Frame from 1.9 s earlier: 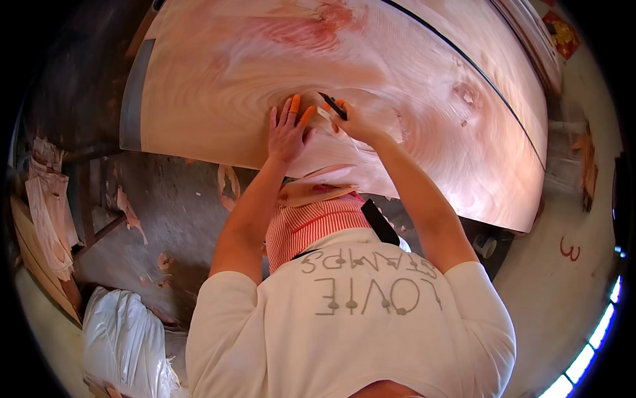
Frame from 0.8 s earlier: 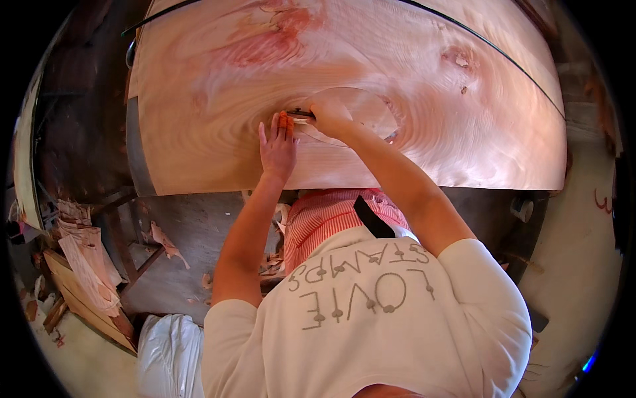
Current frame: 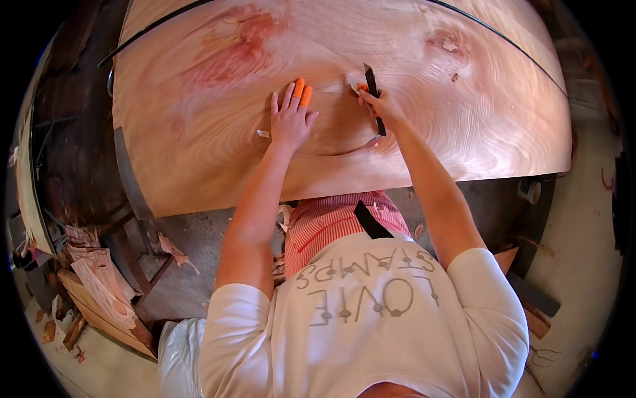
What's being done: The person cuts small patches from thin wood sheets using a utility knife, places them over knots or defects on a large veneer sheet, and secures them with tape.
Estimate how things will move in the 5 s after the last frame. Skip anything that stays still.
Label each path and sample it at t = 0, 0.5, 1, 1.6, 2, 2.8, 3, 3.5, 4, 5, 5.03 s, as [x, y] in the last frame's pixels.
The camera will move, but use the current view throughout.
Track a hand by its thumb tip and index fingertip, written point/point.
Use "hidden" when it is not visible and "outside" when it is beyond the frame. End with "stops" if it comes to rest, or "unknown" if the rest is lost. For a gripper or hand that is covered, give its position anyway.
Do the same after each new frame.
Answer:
black utility knife: [375, 99] [343, 93] [359, 85] [377, 153] [368, 149] [389, 148] [356, 150] [365, 140] [358, 187] [261, 219] [259, 219]
white tape strip: [354, 86] [330, 93] [355, 92] [362, 156] [362, 156] [375, 157] [343, 163] [337, 156] [328, 164] stops
left hand: [315, 111]/[308, 88] [314, 111]/[311, 89] [322, 106]/[328, 92] [342, 171]/[341, 143] [352, 179]/[356, 152] [345, 194]/[348, 168] [331, 201]/[330, 175] [341, 169]/[334, 146] [303, 239]/[296, 228] [259, 296]/[261, 293] [254, 294]/[256, 292]
right hand: [362, 91]/[356, 94] [335, 103]/[338, 99] [362, 96]/[374, 97] [367, 160]/[364, 162] [361, 158]/[361, 158] [384, 161]/[382, 160] [351, 163]/[347, 153] [351, 144]/[358, 140] [353, 196]/[351, 195] [324, 226]/[328, 220] [321, 224]/[325, 218]

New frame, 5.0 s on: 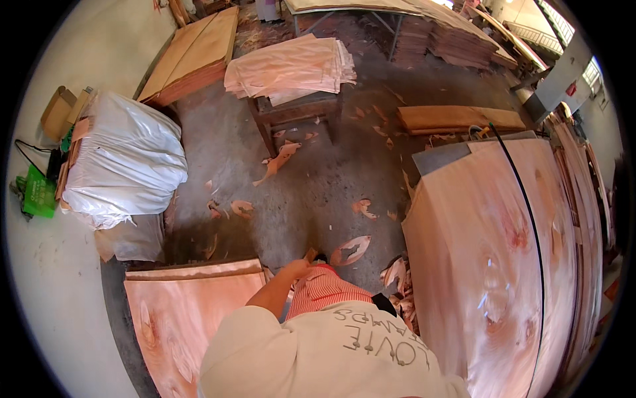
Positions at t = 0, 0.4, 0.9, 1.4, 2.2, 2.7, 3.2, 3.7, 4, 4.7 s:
black utility knife: [412, 269] [393, 245] [353, 150] [325, 92] [330, 88] [358, 97] [414, 195] [437, 328] [441, 385] outside
thin veneer sheet with oval cutouts: [305, 84] [305, 84] [305, 84] [305, 84] [298, 81] [317, 77] [375, 141] [441, 270] [447, 330] [492, 377]
left hand: [311, 271]/[308, 272] [291, 237]/[288, 238] [279, 196]/[277, 200] [292, 82]/[285, 72] [295, 79]/[300, 66] [305, 76]/[309, 64] [372, 127]/[373, 129] [424, 240]/[439, 246] [443, 319]/[449, 324] [493, 347]/[493, 345]
right hand: [393, 318]/[394, 319] [386, 247]/[387, 248] [345, 149]/[341, 152] [316, 91]/[322, 96] [320, 87]/[324, 91] [349, 95]/[352, 96] [405, 184]/[409, 191] [441, 310]/[440, 313] [448, 367]/[448, 370] outside

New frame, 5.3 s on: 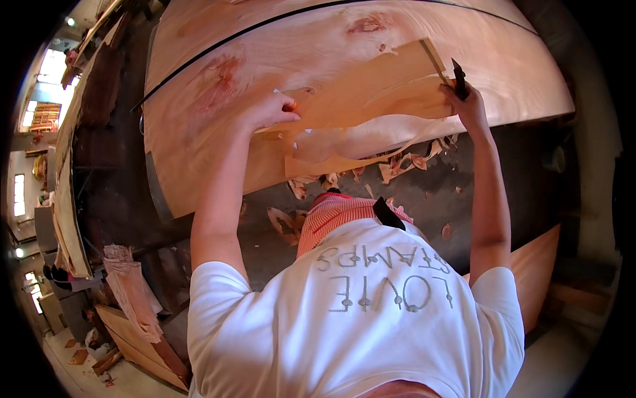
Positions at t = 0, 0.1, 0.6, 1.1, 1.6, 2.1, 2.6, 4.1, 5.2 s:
black utility knife: [460, 82] [453, 70] [442, 17] [395, 115] [393, 122] [415, 84] [405, 118] [406, 117] [403, 132]
thin veneer sheet with oval cutouts: [363, 98] [359, 92] outside [326, 49] [342, 76] [351, 59] [359, 77] [354, 71] [354, 83]
left hand: [295, 116]/[294, 110] [290, 105]/[288, 100] [213, 36]/[210, 35] [324, 97]/[326, 95] [312, 118]/[314, 110] [298, 90]/[300, 78] [317, 108]/[309, 93] [316, 116]/[318, 107] [311, 116]/[304, 101]
right hand: [441, 87]/[445, 90] [437, 76]/[443, 80] outside [388, 115]/[381, 114] [383, 111]/[378, 110] [403, 74]/[399, 76] [396, 113]/[391, 113] [397, 108]/[393, 105] [392, 127]/[390, 129]

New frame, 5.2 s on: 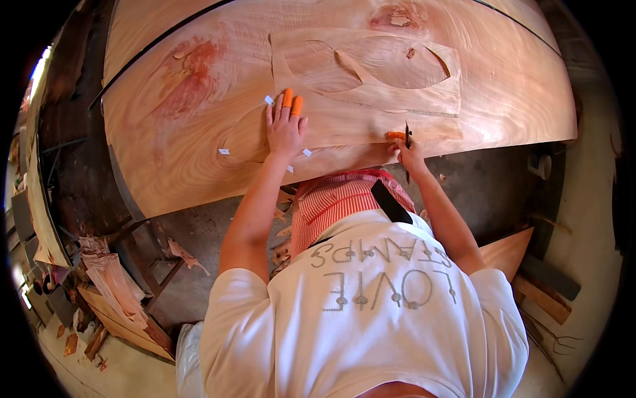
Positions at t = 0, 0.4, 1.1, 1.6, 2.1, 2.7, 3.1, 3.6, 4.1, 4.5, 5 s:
black utility knife: [407, 147] [360, 145] [300, 128] [321, 146] [361, 135] [326, 101] [305, 104] [302, 105] [332, 96] [350, 114] [369, 152]
left hand: [305, 119]/[298, 99] [290, 119]/[281, 102] [287, 121]/[282, 103] [295, 120]/[283, 108] [297, 122]/[282, 105] [300, 122]/[284, 104] [304, 122]/[283, 103] [303, 123]/[284, 105] [303, 122]/[289, 104] [311, 123]/[307, 107] [327, 130]/[321, 105]
right hand: [396, 139]/[393, 139] [361, 155]/[358, 145] [310, 147]/[309, 132] [336, 163]/[331, 155] [377, 134]/[349, 135] [343, 90]/[313, 109] [321, 90]/[294, 112] [316, 91]/[301, 108] [354, 95]/[324, 96] [360, 129]/[360, 125] [375, 170]/[376, 164]

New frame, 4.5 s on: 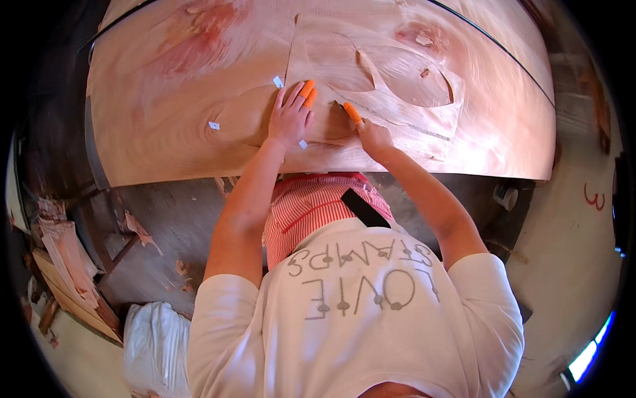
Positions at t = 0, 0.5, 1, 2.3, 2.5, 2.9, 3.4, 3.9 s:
black utility knife: [351, 113] [359, 154] [390, 168] [427, 113] [419, 89] [436, 53] [529, 124] [574, 201]
thin veneer sheet with oval cutouts: [376, 92] [376, 92] [376, 92] [379, 89] [378, 89] [379, 64] [408, 19] [408, 19]
small pointed veneer patch: hidden [343, 124] [343, 124] [343, 124] [343, 124] [320, 114] [323, 112] [309, 109]
left hand: [313, 113]/[314, 97] [327, 124]/[329, 98] [327, 124]/[328, 98] [328, 113]/[321, 109] [317, 78]/[315, 79] [338, 164]/[340, 138] [337, 163]/[342, 134] [316, 154]/[322, 127]
right hand: [358, 130]/[358, 126] [363, 173]/[364, 167] [384, 170]/[382, 164] [415, 117]/[411, 112] [411, 89]/[405, 87] [427, 46]/[423, 50] [521, 116]/[516, 115] [579, 192]/[574, 188]

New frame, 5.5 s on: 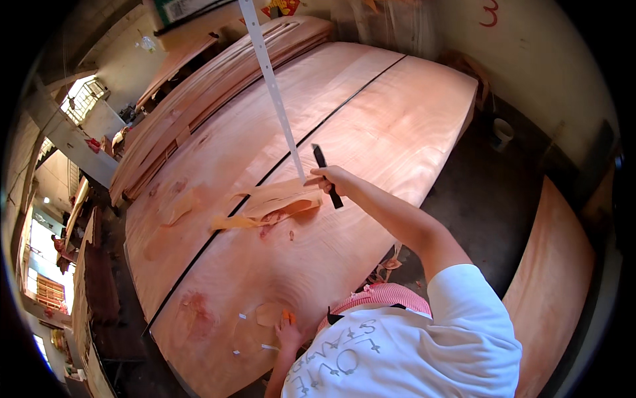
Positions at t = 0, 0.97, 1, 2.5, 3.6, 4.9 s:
black utility knife: [327, 176] [338, 250] [337, 253] [360, 286] [324, 307] [274, 297]
white tape strip: [297, 164] [317, 230] [315, 226] [353, 293] [305, 305] [258, 302]
left hand: [308, 329]/[292, 315] [311, 240]/[293, 224] [315, 232]/[298, 216] [313, 324]/[297, 311] [312, 324]/[303, 310] [287, 319]/[275, 309]
right hand: [313, 170]/[315, 175] [322, 255]/[325, 257] [321, 259]/[324, 261] [352, 295]/[353, 295] [313, 310]/[319, 314] [266, 303]/[270, 305]

